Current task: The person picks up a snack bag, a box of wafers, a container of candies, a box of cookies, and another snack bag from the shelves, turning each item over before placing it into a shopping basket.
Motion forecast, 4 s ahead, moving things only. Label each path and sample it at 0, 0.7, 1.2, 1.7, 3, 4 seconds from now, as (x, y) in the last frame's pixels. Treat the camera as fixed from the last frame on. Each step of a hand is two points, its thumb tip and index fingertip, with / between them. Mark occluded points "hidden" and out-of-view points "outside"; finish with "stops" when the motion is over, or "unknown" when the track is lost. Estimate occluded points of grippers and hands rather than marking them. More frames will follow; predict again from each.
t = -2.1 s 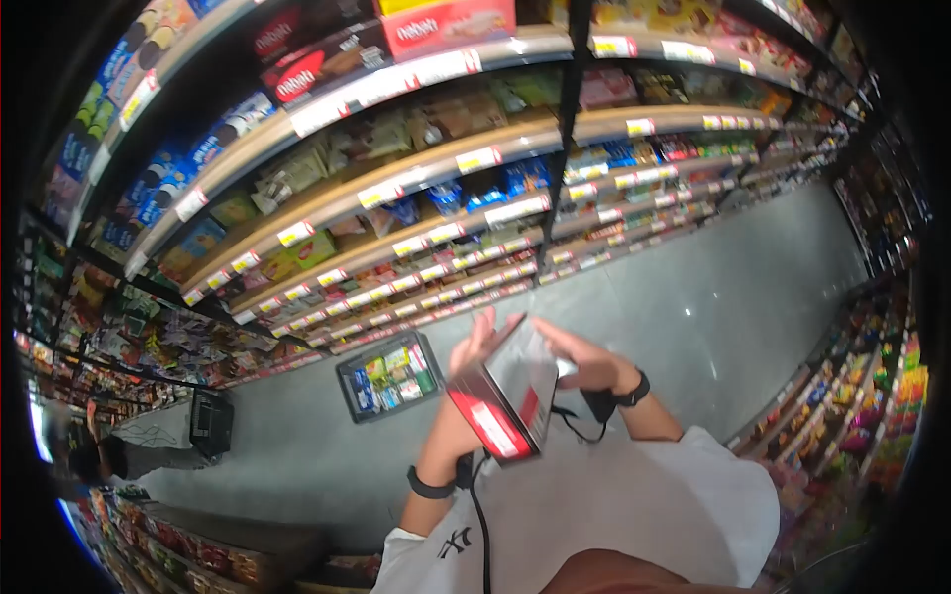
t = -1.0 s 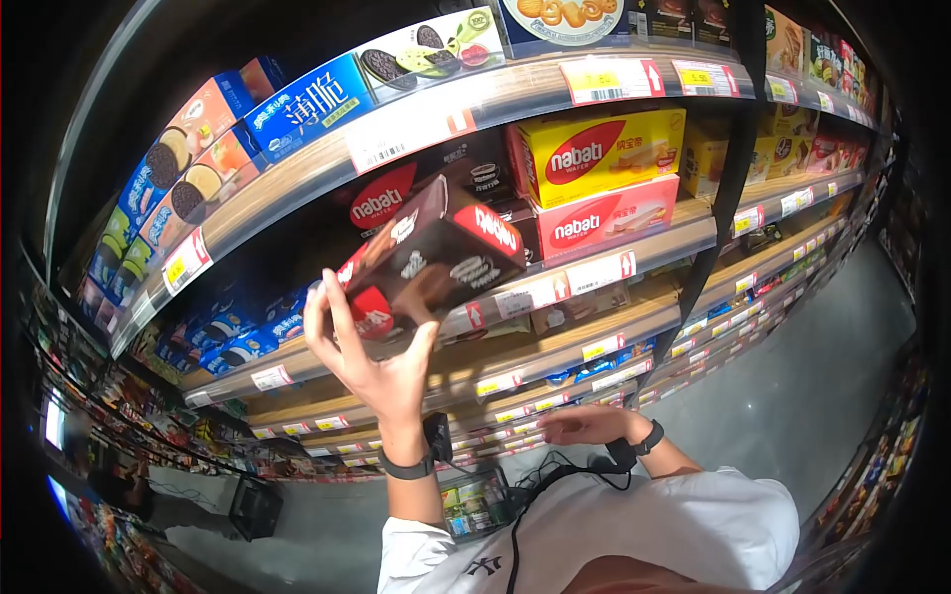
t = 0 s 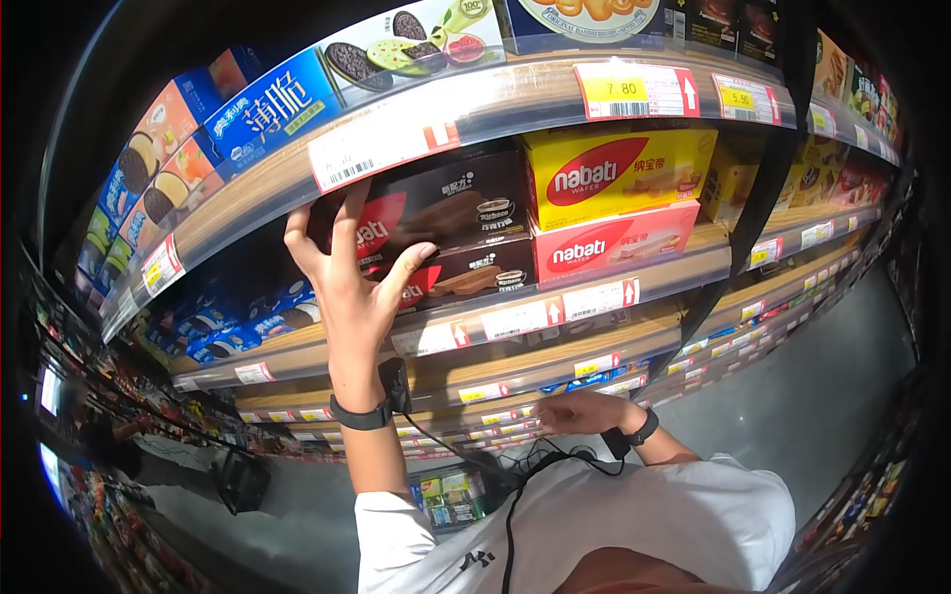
dark brown Nabati wafer box: (434, 205) (417, 260) stops

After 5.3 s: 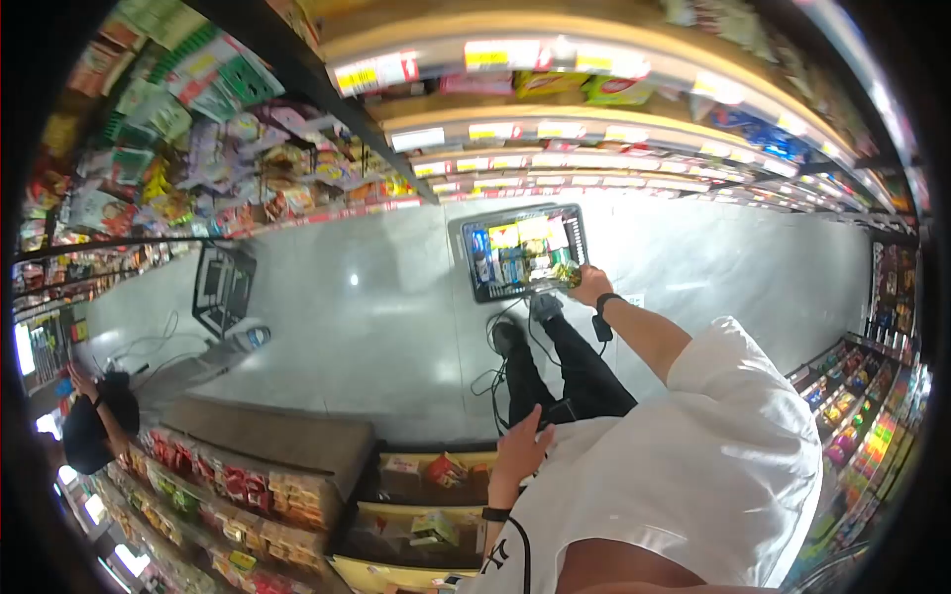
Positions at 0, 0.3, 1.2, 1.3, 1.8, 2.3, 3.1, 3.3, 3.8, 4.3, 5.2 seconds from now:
clear candy container with green label: (566, 273) (581, 301) (799, 468) (811, 471) (825, 462) (865, 397) (878, 382) (882, 362) (898, 300) (904, 261) (899, 203)
left hand: (552, 429)/(536, 409) (534, 409)/(518, 384) (788, 468)/(785, 419) (796, 482)/(812, 428) (809, 483)/(840, 425) (851, 416)/(877, 368) (881, 392)/(887, 358) (883, 357)/(887, 337) (895, 289)/(889, 286) (904, 261)/(899, 248) (898, 205)/(897, 190)
right hand: (567, 292)/(578, 275) (584, 333)/(595, 299) (786, 486)/(824, 468) (800, 487)/(839, 461) (821, 464)/(847, 451) (862, 402)/(879, 385) (871, 385)/(879, 371) (879, 373)/(886, 358) (898, 312)/(905, 294) (905, 268)/(902, 259) (897, 210)/(895, 195)

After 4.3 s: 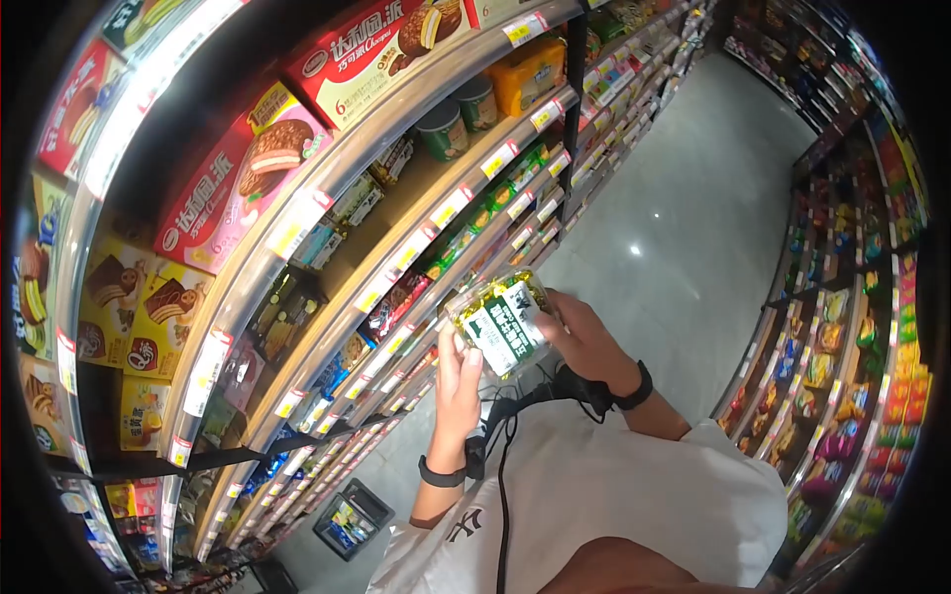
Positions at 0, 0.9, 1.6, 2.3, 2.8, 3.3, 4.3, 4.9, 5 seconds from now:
clear candy container with green label: (505, 322) (393, 225) (383, 220) (374, 215) hidden hidden hidden hidden hidden
left hand: (477, 350)/(466, 318) (384, 243)/(347, 238) (372, 231)/(358, 230) (470, 475)/(448, 474) (525, 586)/(513, 583) outside outside outside outside
right hand: (535, 321)/(528, 293) (418, 226)/(405, 196) (419, 197)/(403, 185) (429, 217)/(412, 194) (425, 459)/(425, 460) (375, 566)/(375, 563) (289, 587)/(290, 585) (332, 548)/(334, 541) (342, 543)/(342, 533)

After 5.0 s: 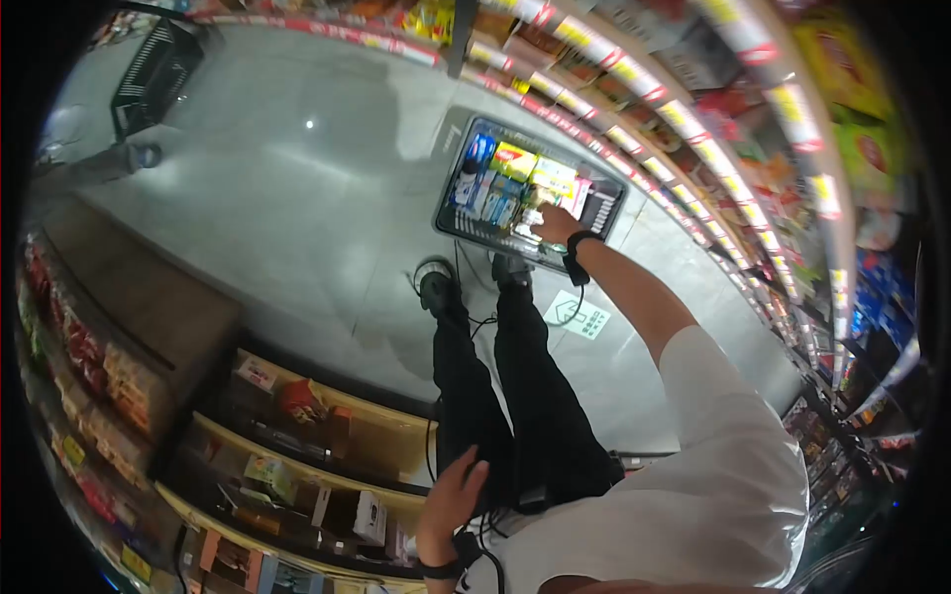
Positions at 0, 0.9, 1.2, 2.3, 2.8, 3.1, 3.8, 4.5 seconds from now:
clear candy container with blue label: (530, 221) (520, 219) (534, 241) (692, 575) (711, 554) (742, 540) (779, 511) (780, 503)
left hand: (480, 468)/(466, 446) (432, 499)/(427, 466) outside outside outside (746, 592)/(763, 574) (801, 552)/(801, 537) (794, 536)/(808, 523)
right hand: (529, 228)/(536, 211) (531, 259)/(552, 219) (569, 375)/(622, 284) outside outside outside/(754, 593) (783, 562)/(796, 546) (783, 543)/(785, 535)

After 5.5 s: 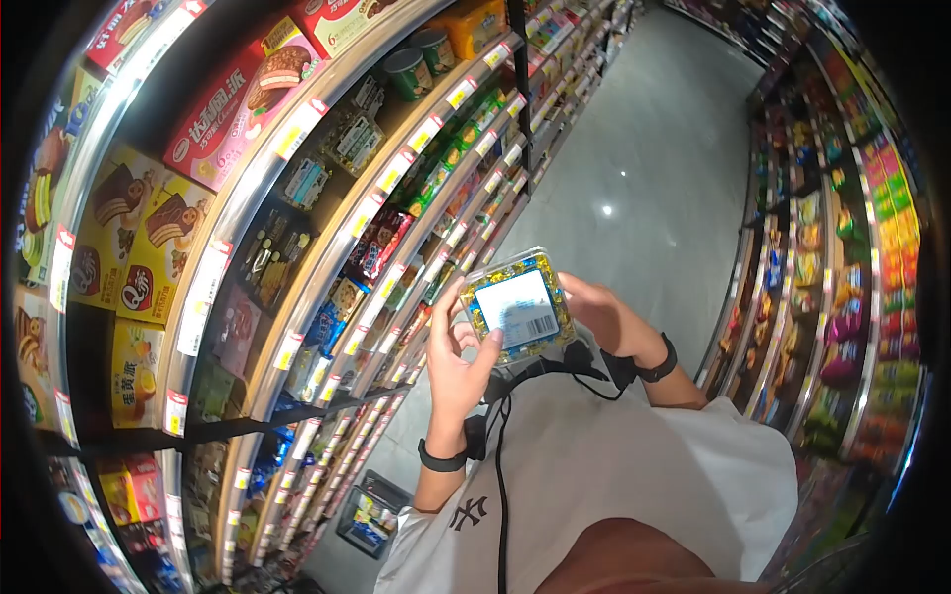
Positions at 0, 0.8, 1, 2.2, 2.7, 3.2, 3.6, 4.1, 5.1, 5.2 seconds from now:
clear candy container with blue label: (516, 310) (519, 278) (452, 324) (330, 266) (325, 189) hidden hidden hidden hidden hidden
left hand: (499, 332)/(458, 280) (513, 315)/(456, 280) (468, 373)/(399, 335) (365, 270)/(284, 266) (341, 175)/(302, 188) (333, 205)/(317, 210) (332, 217)/(319, 222) (299, 258)/(284, 259) (433, 578)/(432, 575) (420, 586)/(418, 584)
right hand: (564, 294)/(540, 291) (557, 257)/(529, 256) (479, 289)/(473, 305) (358, 235)/(364, 252) (372, 146)/(355, 142) (376, 132)/(369, 128) (370, 141)/(366, 132) (364, 147)/(365, 146) (361, 556)/(363, 561) (337, 552)/(338, 555)

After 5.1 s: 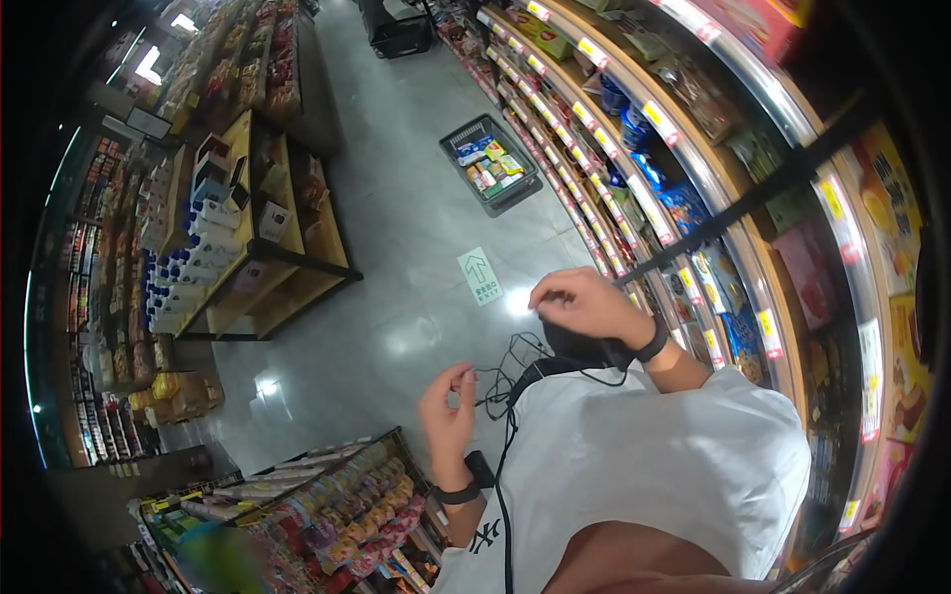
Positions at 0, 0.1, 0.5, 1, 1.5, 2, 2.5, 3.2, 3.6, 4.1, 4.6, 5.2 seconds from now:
clear candy container with white and brown label: hidden hidden hidden hidden (481, 175) (481, 175) (484, 179) (467, 117) (386, 28) (368, 56) (372, 155) (476, 160)
left hand: (469, 374)/(469, 366) (458, 340)/(459, 333) (398, 191)/(402, 188) (313, 164)/(316, 163) (328, 80)/(331, 78) (363, 83)/(367, 86) (378, 134)/(380, 136) (358, 86)/(364, 84) (368, 36)/(383, 43) (367, 52)/(397, 36) (377, 142)/(418, 138) (477, 145)/(531, 153)
right hand: (544, 307)/(536, 306) (550, 248)/(543, 245) (510, 94)/(507, 93) (406, 59)/(405, 60) (429, 37)/(431, 36) (460, 115)/(468, 117) (477, 179)/(479, 178) (462, 125)/(478, 122) (385, 47)/(388, 29) (377, 81)/(394, 63) (372, 193)/(389, 191) (453, 210)/(505, 212)

